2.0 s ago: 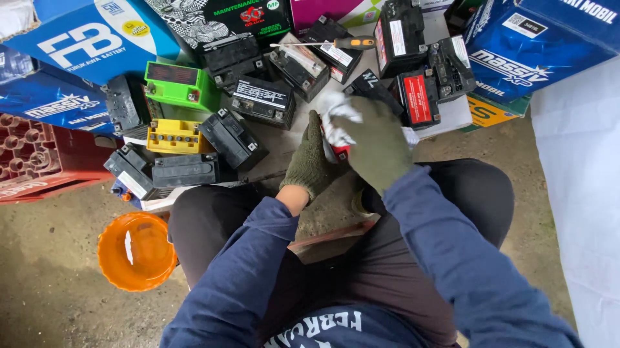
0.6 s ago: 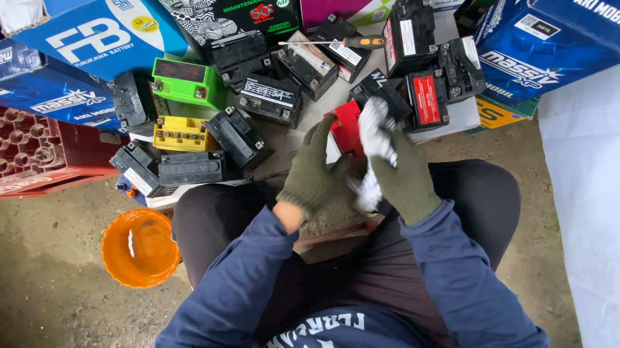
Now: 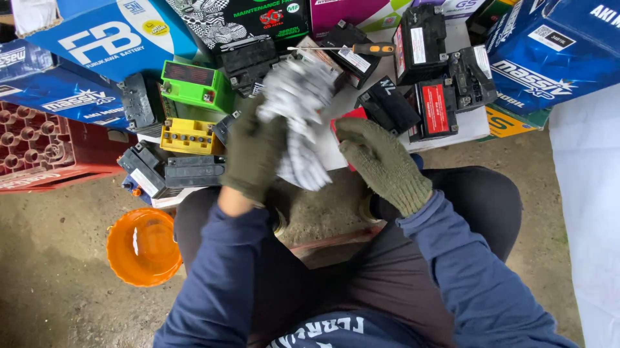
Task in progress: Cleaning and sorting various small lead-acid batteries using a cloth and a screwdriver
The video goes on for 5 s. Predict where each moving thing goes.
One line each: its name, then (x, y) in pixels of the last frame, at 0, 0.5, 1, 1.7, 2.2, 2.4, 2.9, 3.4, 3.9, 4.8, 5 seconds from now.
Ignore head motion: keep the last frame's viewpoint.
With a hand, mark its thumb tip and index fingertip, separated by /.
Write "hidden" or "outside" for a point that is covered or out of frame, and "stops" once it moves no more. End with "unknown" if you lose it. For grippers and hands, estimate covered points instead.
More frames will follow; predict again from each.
white checkered cloth: (295, 111) (216, 90) (228, 95) stops
red battery: (349, 126) (354, 141) (344, 140) (358, 145) (331, 142) (334, 141) (329, 141) (329, 133) (335, 129) (337, 134) (337, 135)
black battery marked 7N: (388, 106) (388, 106) (388, 106) (384, 109) (374, 112) (374, 112) (371, 112) (383, 114) (383, 114) (383, 114) (372, 114)
left hand: (285, 124)/(279, 97) (225, 81)/(155, 48) (337, 154)/(318, 109) (382, 159)/(340, 104) (340, 172)/(325, 108) (360, 171)/(314, 114) (347, 168)/(312, 124) (325, 168)/(306, 149) (322, 143)/(317, 139) (343, 138)/(315, 125) (343, 138)/(314, 124)
right hand: (348, 150)/(337, 125) (381, 143)/(384, 132) (343, 179)/(353, 152) (368, 135)/(387, 92) (358, 139)/(386, 84) (348, 141)/(390, 85) (358, 135)/(390, 84) (316, 161)/(351, 110) (327, 158)/(356, 109) (351, 144)/(368, 103) (363, 134)/(387, 87)

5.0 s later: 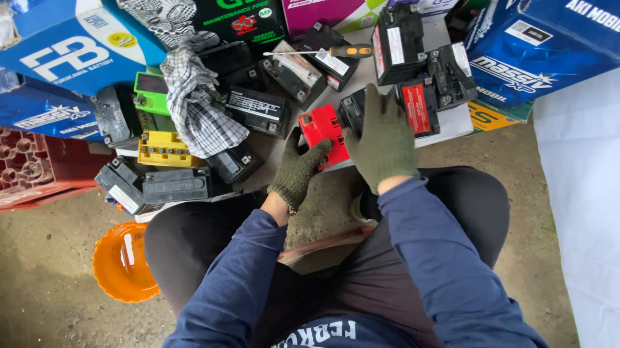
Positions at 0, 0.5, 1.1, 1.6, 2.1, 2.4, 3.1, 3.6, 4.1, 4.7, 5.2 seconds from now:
white checkered cloth: (196, 102) (196, 102) (196, 102) (196, 102) (196, 102) (196, 102) (196, 102) (193, 109) (303, 115) (323, 113) (295, 115)
red battery: (325, 135) (325, 135) (339, 128) (355, 117) (351, 110) (349, 111) (342, 114) stops
black battery marked 7N: (357, 112) (359, 114) (385, 108) (394, 105) (387, 108) (369, 113) (302, 152) (305, 145) (323, 148) stops
left hand: (330, 138)/(301, 125) (327, 136)/(297, 124) (347, 132)/(312, 117) (362, 124)/(327, 110) (361, 116)/(338, 111) (343, 126)/(335, 113) (271, 155)/(252, 126) (191, 104)/(190, 82) (310, 144)/(329, 124) (345, 160)/(346, 144) (307, 148)/(315, 137)
right hand: (350, 133)/(371, 85) (353, 140)/(376, 90) (368, 135)/(412, 82) (378, 128)/(421, 83) (373, 132)/(417, 88) (358, 135)/(394, 90) (310, 165)/(310, 132) (316, 170)/(306, 118) (346, 144)/(339, 95) (349, 128)/(347, 84) (335, 142)/(319, 110)

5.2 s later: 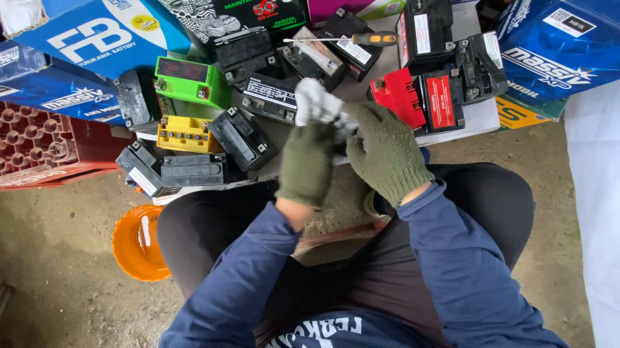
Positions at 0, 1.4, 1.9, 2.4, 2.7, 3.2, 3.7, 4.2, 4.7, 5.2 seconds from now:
white checkered cloth: (320, 106) (335, 120) (327, 111) (317, 110) (323, 114) (342, 123) (312, 117) (303, 117) (318, 112) (292, 130)
left hand: (327, 142)/(335, 131) (359, 151)/(356, 142) (339, 149)/(351, 138) (328, 144)/(338, 135) (330, 154)/(338, 145) (361, 163)/(371, 152) (318, 150)/(326, 141) (299, 152)/(310, 134) (330, 154)/(341, 139) (278, 152)/(293, 126)
right hand: (357, 137)/(342, 103) (365, 114)/(368, 88) (371, 119)/(361, 93) (369, 115)/(367, 88) (368, 114)/(364, 90) (363, 112)/(364, 85) (362, 111)/(361, 87) (363, 113)/(362, 88) (351, 145)/(329, 117) (336, 145)/(321, 111)

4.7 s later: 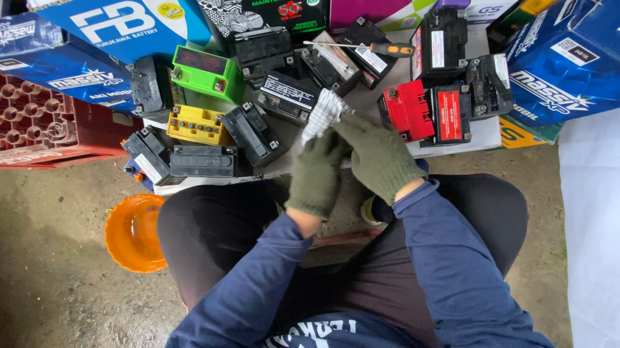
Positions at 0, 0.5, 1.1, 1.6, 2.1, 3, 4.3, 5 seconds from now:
white checkered cloth: (325, 114) (301, 130) (209, 51) (217, 81) stops
black battery marked 7N: (331, 138) (331, 138) (331, 138) (335, 130) (339, 132) (344, 149) (350, 148) (342, 141)
orange and black screwdriver: (372, 47) (372, 47) (372, 47) (372, 47) (370, 48) (445, 55) (445, 114) (412, 188)
left hand: (334, 157)/(345, 142) (284, 151)/(301, 126) (246, 100)/(234, 55) (336, 152)/(340, 139) (340, 162)/(347, 144) (330, 152)/(340, 137) (347, 153)/(355, 139) (329, 176)/(335, 160)
right hand: (355, 149)/(335, 120) (342, 148)/(329, 113) (390, 77)/(392, 45) (403, 50)/(405, 20) (401, 61)/(391, 31) (461, 80)/(475, 50) (469, 99)/(498, 69) (410, 207)/(422, 190)

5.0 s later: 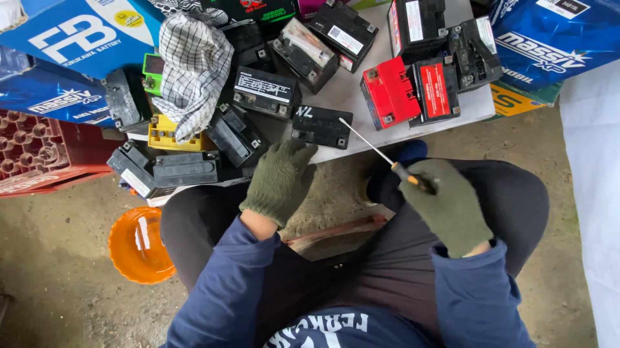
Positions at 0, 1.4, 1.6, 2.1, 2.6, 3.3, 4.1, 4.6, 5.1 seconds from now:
black battery marked 7N: (322, 128) (325, 137) (324, 139) (324, 140) (325, 141) (324, 140) (322, 135) (322, 135) (326, 137)
orange and black screwdriver: (395, 167) (419, 142) (411, 115) (398, 87) (380, 74) (383, 78) (397, 103) (391, 100) (406, 132)
left hand: (313, 166)/(317, 149) (319, 151)/(325, 131) (319, 151)/(323, 132) (320, 149)/(322, 133) (322, 149)/(324, 133) (323, 149)/(326, 131) (332, 149)/(329, 131) (335, 146)/(327, 130) (337, 147)/(333, 135)
right hand: (399, 188)/(411, 169) (427, 151)/(443, 125) (431, 119)/(446, 81) (411, 64)/(441, 28) (388, 50)/(405, 13) (392, 62)/(410, 30) (408, 90)/(435, 79) (409, 81)/(426, 67) (425, 132)/(424, 131)

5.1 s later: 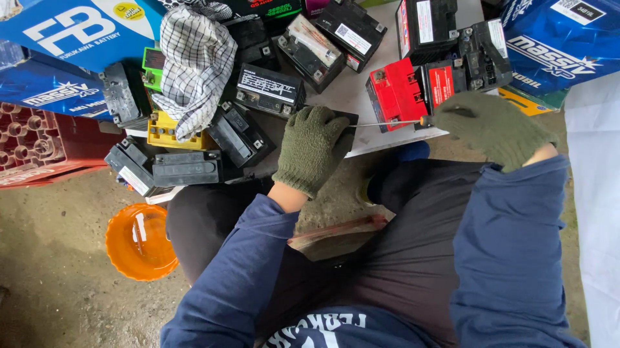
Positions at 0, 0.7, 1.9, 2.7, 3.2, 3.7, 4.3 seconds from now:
orange and black screwdriver: (422, 122) (398, 171) (360, 200) (352, 198) stops
left hand: (350, 135)/(346, 122) (332, 138)/(338, 125) (335, 137)/(339, 126) (342, 134)/(347, 116) (344, 138)/(358, 122) (349, 138)/(356, 124) (352, 138)/(357, 129)
right hand: (441, 122)/(439, 121) (397, 182)/(403, 179) (358, 214)/(350, 204) (346, 221)/(337, 212) (348, 211)/(338, 200) (348, 212)/(337, 199) (353, 210)/(347, 200)

